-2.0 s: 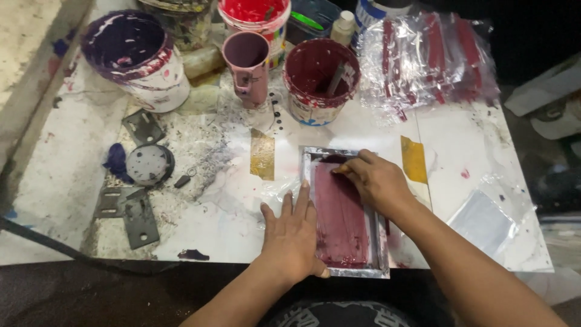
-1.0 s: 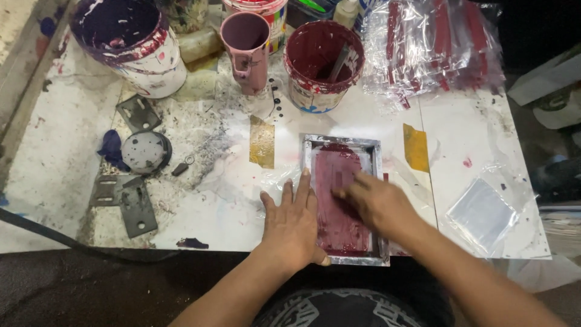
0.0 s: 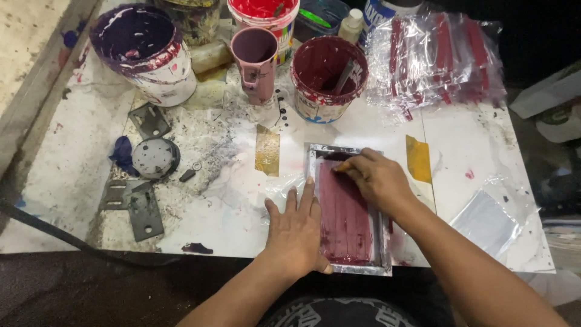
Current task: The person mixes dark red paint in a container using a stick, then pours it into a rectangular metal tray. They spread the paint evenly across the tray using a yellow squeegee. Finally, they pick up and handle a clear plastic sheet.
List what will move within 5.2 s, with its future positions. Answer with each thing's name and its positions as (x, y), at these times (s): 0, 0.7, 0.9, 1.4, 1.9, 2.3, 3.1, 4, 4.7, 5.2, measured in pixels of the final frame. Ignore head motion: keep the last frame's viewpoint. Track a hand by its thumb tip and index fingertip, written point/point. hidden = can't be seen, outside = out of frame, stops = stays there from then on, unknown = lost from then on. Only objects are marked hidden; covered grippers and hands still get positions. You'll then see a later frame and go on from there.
small yellow squeegee: (343, 167) (343, 171) (343, 173) (342, 174) (341, 252) (342, 260) (342, 178) (353, 206) (342, 260) (346, 266)
left hand: (330, 273)/(314, 201) (329, 275)/(313, 200) (330, 274)/(314, 198) (330, 272)/(314, 199) (328, 271)/(313, 199) (329, 272)/(313, 199) (329, 274)/(313, 200) (328, 274)/(314, 200) (327, 271)/(314, 201) (332, 251)/(314, 201)
right hand: (347, 169)/(343, 165) (351, 174)/(349, 170) (349, 176)/(343, 173) (351, 178)/(348, 174) (353, 263)/(346, 256) (347, 265)/(346, 260) (346, 182)/(346, 182) (359, 206)/(355, 203) (352, 271)/(346, 262) (349, 293)/(351, 254)

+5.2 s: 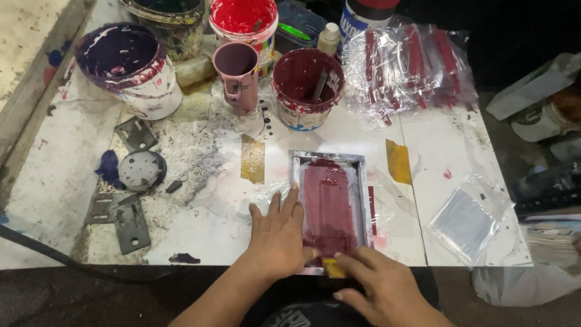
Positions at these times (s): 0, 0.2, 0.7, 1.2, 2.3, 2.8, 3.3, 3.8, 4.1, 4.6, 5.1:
rectangular metal screen frame with red paint: (330, 213) (330, 213) (332, 211) (334, 211) (267, 205) (277, 209) (285, 211) (286, 208) stops
small yellow squeegee: (334, 267) (335, 269) (335, 269) (335, 269) (269, 265) (276, 267) (285, 269) (286, 265) stops
left hand: (318, 252)/(300, 204) (312, 227)/(299, 206) (303, 215)/(288, 216) (298, 212)/(291, 224) (230, 209)/(223, 218) (242, 210)/(235, 217) (249, 212)/(242, 220) (251, 210)/(244, 216) stops
right hand: (336, 293)/(338, 255) (392, 248)/(392, 230) (411, 235)/(411, 221) (409, 236)/(409, 224) (417, 234)/(419, 222) (418, 234)/(420, 223) (420, 235)/(422, 223) (345, 283)/(336, 259) (343, 283)/(335, 258) (340, 285)/(332, 260) (339, 280)/(332, 255)

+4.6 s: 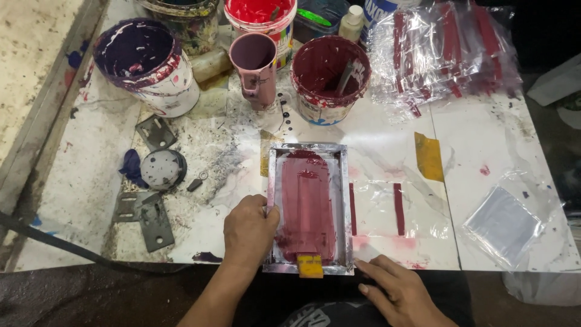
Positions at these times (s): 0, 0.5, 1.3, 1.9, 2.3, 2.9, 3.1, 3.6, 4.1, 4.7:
small yellow squeegee: (310, 265) (309, 263) (309, 266) (309, 266) (309, 267) (309, 267) (310, 268) (310, 267) (307, 265) (307, 158)
left hand: (273, 207)/(267, 213) (273, 207)/(266, 215) (273, 208)/(266, 218) (274, 208)/(266, 220) (274, 209)/(268, 219) (277, 213)/(265, 185) (276, 213)/(270, 189) (286, 244)/(273, 205) (285, 269)/(275, 206) (290, 274)/(275, 207)
right hand: (363, 288)/(354, 261) (362, 283)/(355, 257) (362, 284)/(352, 260) (361, 284)/(353, 261) (362, 284)/(353, 260) (357, 281)/(349, 261) (356, 281)/(348, 263) (354, 280)/(347, 261) (310, 277)/(306, 259) (313, 162)/(313, 157)

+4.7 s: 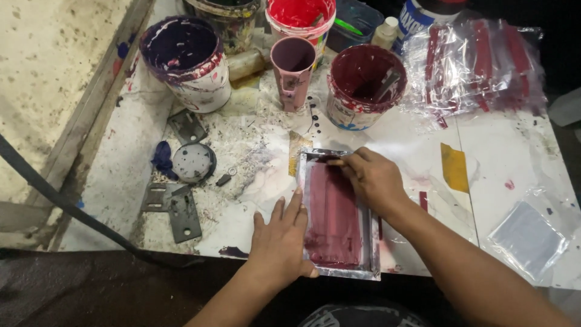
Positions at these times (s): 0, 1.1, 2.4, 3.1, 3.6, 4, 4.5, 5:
small yellow squeegee: (337, 163) (338, 188) (331, 207) (333, 165) (332, 177) (334, 171) (330, 229) (340, 169)
right hand: (343, 166)/(342, 162) (340, 188)/(339, 185) (338, 218)/(332, 206) (340, 171)/(333, 165) (339, 177)/(331, 175) (340, 169)/(340, 169) (340, 238)/(336, 225) (344, 171)/(338, 167)

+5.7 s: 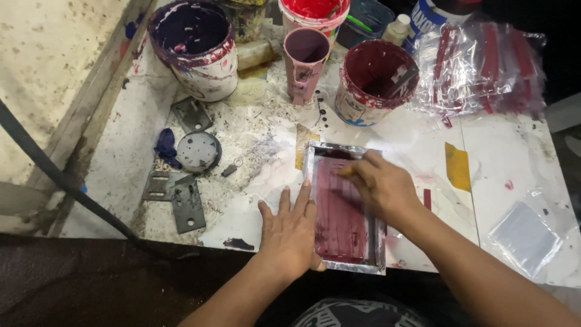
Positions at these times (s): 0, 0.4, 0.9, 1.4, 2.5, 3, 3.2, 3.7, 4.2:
small yellow squeegee: (347, 171) (329, 254) (348, 216) (340, 168) (341, 169) (329, 240) (331, 252) (347, 184) (340, 184)
right hand: (343, 172)/(340, 171) (332, 256)/(336, 258) (352, 216)/(352, 224) (347, 171)/(344, 167) (347, 172)/(347, 170) (333, 241)/(332, 238) (336, 252)/(338, 251) (352, 185)/(349, 185) (343, 191)/(342, 187)

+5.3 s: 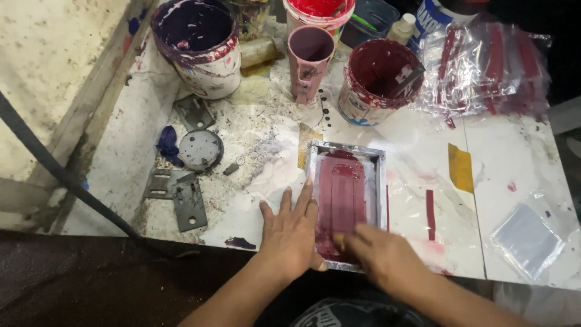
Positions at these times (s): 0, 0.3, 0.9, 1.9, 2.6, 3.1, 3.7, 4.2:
rectangular metal screen frame with red paint: (346, 206) (346, 206) (346, 206) (346, 206) (345, 207) (343, 208) (342, 207) (282, 189)
small yellow squeegee: (340, 240) (346, 258) (349, 166) (346, 263) (341, 264) (340, 266) (335, 266) (267, 257)
left hand: (325, 269)/(313, 204) (326, 270)/(313, 204) (326, 270)/(312, 206) (328, 265)/(312, 199) (317, 201)/(296, 199) (312, 204)/(298, 206) (308, 202)/(300, 206) (248, 191)/(239, 188)
right hand: (351, 247)/(342, 235) (344, 262)/(355, 265) (352, 167)/(350, 164) (357, 290)/(359, 262) (468, 249)/(471, 233) stops

